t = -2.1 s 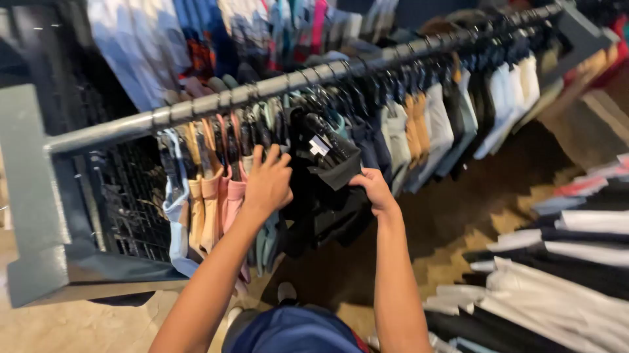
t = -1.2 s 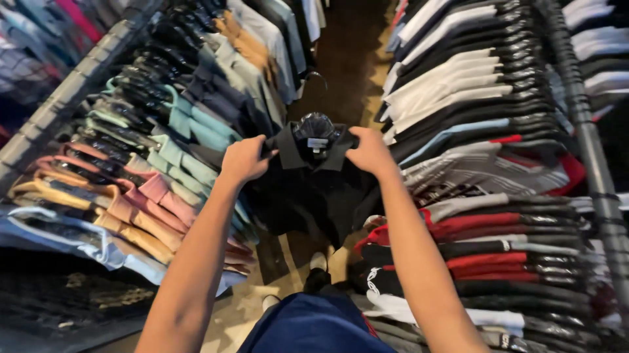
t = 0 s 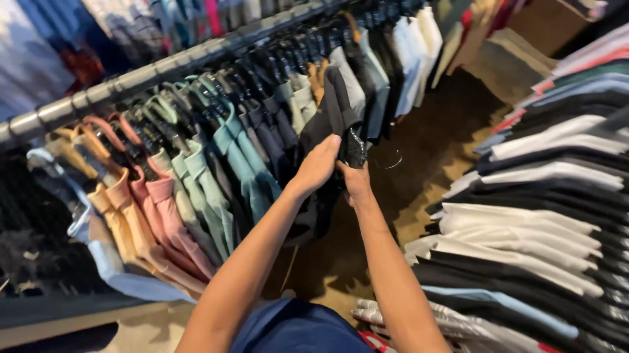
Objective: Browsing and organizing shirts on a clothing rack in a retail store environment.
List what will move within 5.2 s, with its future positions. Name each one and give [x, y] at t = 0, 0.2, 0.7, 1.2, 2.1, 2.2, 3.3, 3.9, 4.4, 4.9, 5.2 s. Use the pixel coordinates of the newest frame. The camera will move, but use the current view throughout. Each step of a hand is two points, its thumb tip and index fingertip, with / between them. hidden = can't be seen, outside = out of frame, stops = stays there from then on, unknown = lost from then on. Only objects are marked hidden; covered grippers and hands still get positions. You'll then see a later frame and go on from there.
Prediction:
black polo shirt: [322, 142] [320, 136] [318, 161] [295, 172] [316, 184] [312, 175] [320, 169] [298, 138] [296, 129] [285, 130] [250, 150]
left hand: [338, 135]/[341, 137] [339, 141]/[338, 132] [265, 148]/[262, 144] [236, 156]/[253, 137] [262, 166]/[271, 140] [270, 156]/[264, 144] [262, 159]/[273, 136] [268, 160]/[274, 132] [278, 113]/[272, 103] [250, 109]/[249, 117] [218, 123]/[217, 129]
right hand: [334, 159]/[340, 153] [329, 154]/[334, 151] [330, 160]/[337, 158] [317, 182]/[320, 164] [328, 189]/[341, 185] [324, 182]/[335, 172] [309, 148]/[313, 143] [277, 74]/[281, 79] [260, 75]/[263, 76] [234, 69]/[251, 88] [199, 87]/[196, 90]

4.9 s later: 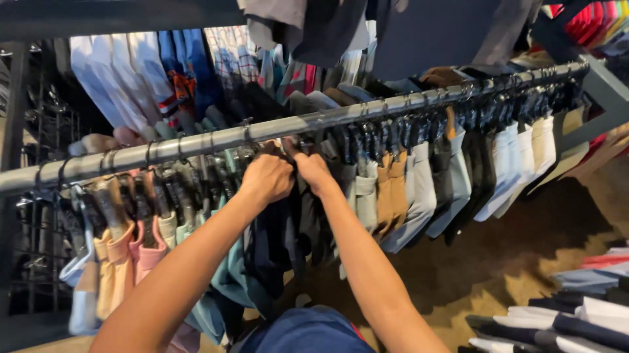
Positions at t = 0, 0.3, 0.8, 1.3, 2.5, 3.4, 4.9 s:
black polo shirt: [308, 211] [241, 223] [220, 217] [247, 205] [199, 246] stops
left hand: [283, 173]/[280, 179] [242, 182]/[240, 187] [250, 186]/[236, 184] [262, 186]/[252, 179] [323, 190]/[303, 151] [253, 206]/[257, 205] [222, 238]/[201, 220]
right hand: [275, 138]/[292, 151] [234, 145]/[232, 145] [245, 148]/[250, 159] [298, 133]/[316, 144] [373, 189]/[391, 177] [267, 196]/[265, 195] [319, 208]/[326, 200]

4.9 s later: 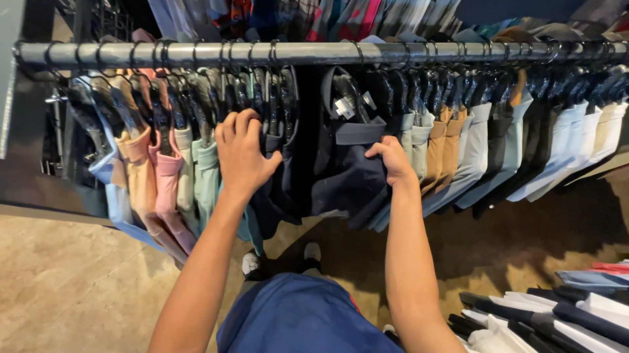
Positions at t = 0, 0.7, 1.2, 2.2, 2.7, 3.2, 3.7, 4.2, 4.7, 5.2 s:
navy polo shirt: [352, 167] [352, 132] [351, 141] [349, 159] [352, 141] [343, 147] stops
navy polo shirt: [288, 167] [317, 164] [331, 165] [316, 154] [324, 165] [315, 150] stops
left hand: [274, 157]/[260, 133] [278, 154]/[259, 133] [281, 149]/[262, 131] [337, 169]/[317, 152] [328, 193]/[326, 183] [264, 162]/[268, 156] [286, 178]/[280, 152] [168, 165]/[131, 151] [188, 166]/[174, 153] [191, 167]/[183, 133]
right hand: [367, 152]/[375, 146] [318, 136]/[320, 129] [352, 136]/[348, 140] [351, 158]/[349, 153] [344, 158]/[345, 149] [284, 139]/[290, 128] [269, 138]/[285, 126] [264, 136]/[271, 115] [229, 137]/[248, 113] [218, 146]/[248, 149]

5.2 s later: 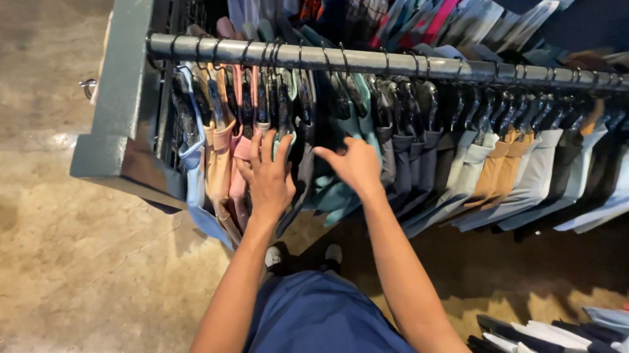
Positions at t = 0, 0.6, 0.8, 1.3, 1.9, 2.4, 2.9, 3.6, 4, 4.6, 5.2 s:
slate gray polo shirt: [305, 172] [319, 190] [323, 192] [387, 215] [455, 234] [417, 208] [363, 219] [350, 191] [346, 189] [367, 152] [367, 152]
left hand: [286, 168]/[291, 137] [312, 178]/[304, 140] [310, 182]/[303, 137] [357, 172]/[339, 112] [492, 227]/[511, 196] [437, 189]/[451, 186] [333, 162]/[335, 161] [336, 165]/[336, 170] [339, 170]/[341, 172] [283, 151]/[284, 141] [296, 160]/[276, 126]
right hand: [317, 151]/[339, 156] [311, 146]/[317, 130] [308, 151]/[316, 141] [449, 226]/[445, 221] [489, 254]/[490, 236] [429, 228]/[446, 208] [360, 209]/[380, 193] [348, 111]/[354, 118] [342, 95]/[357, 104] [321, 144]/[316, 135] [303, 127]/[302, 127]

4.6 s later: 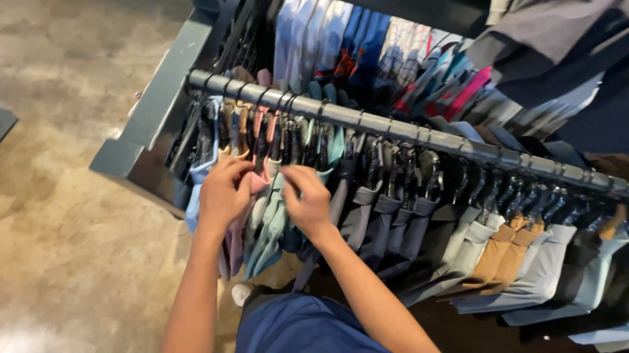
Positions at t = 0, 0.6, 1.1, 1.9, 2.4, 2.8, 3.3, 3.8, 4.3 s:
pale gray-beige polo shirt: [265, 196] [265, 196] [273, 198] [267, 225] [313, 239] [347, 252] [291, 233] [284, 208] [266, 194]
left hand: [251, 178]/[254, 169] [264, 189]/[255, 153] [247, 190]/[247, 158] [267, 202]/[271, 181] [281, 195]/[266, 140] [316, 207]/[311, 202] [327, 217]/[331, 190] [264, 183]/[252, 159] [266, 178]/[270, 166]
right hand: [286, 180]/[281, 170] [279, 160]/[281, 161] [280, 176]/[284, 158] [273, 202]/[279, 206] [339, 287]/[353, 265] [416, 297]/[427, 277] [298, 243]/[310, 221] [306, 231]/[310, 206] [270, 225]/[278, 216]

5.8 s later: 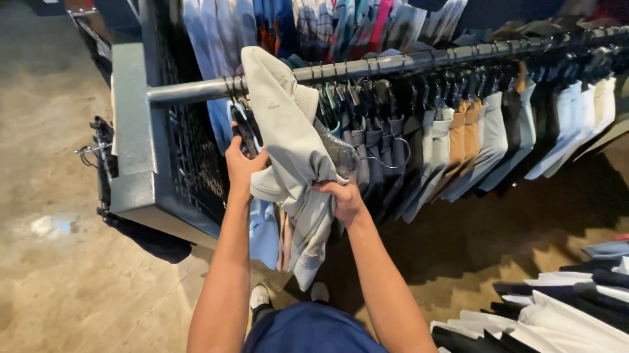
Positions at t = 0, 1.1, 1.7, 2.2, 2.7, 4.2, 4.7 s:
pale gray-beige polo shirt: [295, 167] [318, 191] [255, 241] [246, 229] [221, 179] [222, 167] [235, 167]
light blue polo shirt: [258, 201] [230, 128] stops
left hand: [271, 146]/[254, 144] [353, 248]/[331, 208] [233, 244]/[231, 241] [231, 221]/[224, 201] [239, 191]/[224, 156] [260, 198]/[237, 194] [264, 203]/[253, 191]
right hand: [312, 192]/[315, 172] [357, 171]/[338, 169] [265, 217]/[276, 209] [227, 176]/[237, 162] [203, 133]/[212, 128] [263, 194]/[265, 196] [269, 217]/[269, 197]

